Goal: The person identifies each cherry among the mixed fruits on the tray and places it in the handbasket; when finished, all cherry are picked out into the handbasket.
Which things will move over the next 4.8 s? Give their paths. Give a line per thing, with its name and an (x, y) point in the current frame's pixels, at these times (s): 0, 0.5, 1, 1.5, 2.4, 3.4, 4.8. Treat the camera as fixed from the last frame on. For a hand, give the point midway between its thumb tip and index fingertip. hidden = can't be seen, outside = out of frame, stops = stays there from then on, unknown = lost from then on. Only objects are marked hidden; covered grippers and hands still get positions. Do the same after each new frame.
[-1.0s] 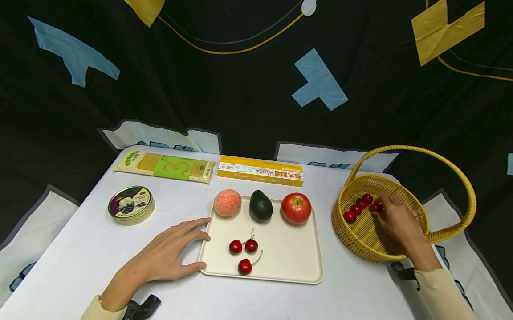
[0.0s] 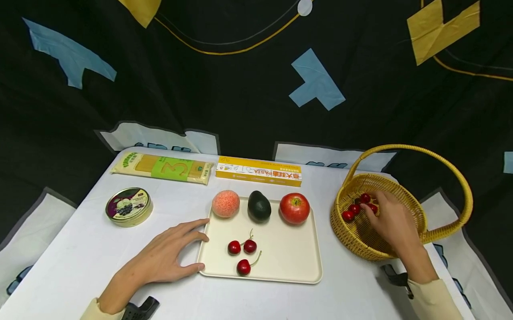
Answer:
red cherry: (244, 268) (244, 268) (244, 268) (244, 268) (244, 269) (298, 224) (367, 210)
right hand: (357, 201) (324, 201) (291, 218) (262, 246) (236, 270) (290, 229) (359, 213)

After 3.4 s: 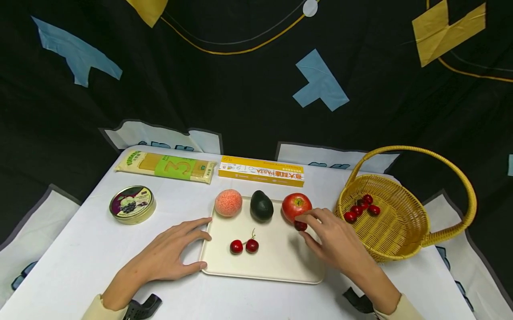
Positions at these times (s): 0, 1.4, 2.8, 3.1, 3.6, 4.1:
red cherry: (301, 224) (370, 211) stops
right hand: (293, 228) (361, 214) (361, 210) (352, 206) (317, 205) (275, 219)

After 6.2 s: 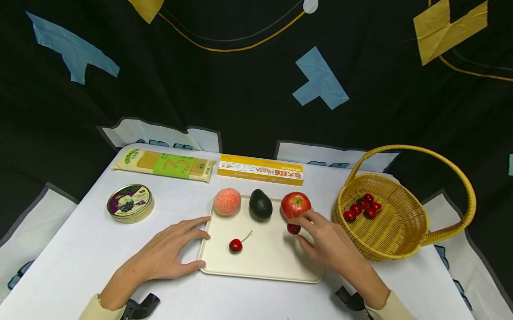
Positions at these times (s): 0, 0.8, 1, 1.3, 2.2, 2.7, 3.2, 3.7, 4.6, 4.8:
red cherry: (293, 228) (357, 214) (363, 213) stops
right hand: (286, 231) (347, 217) (355, 216) (358, 215) (356, 220) (350, 211) (307, 211) (257, 231) (229, 250) (230, 251)

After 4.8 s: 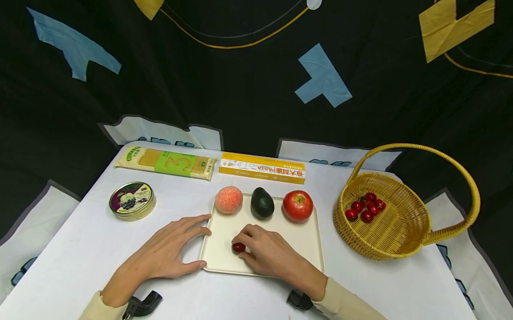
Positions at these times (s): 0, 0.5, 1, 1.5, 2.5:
red cherry: (238, 247) (252, 238) (291, 230) (328, 220) (365, 219)
right hand: (232, 249) (244, 241) (282, 232) (319, 222) (355, 221)

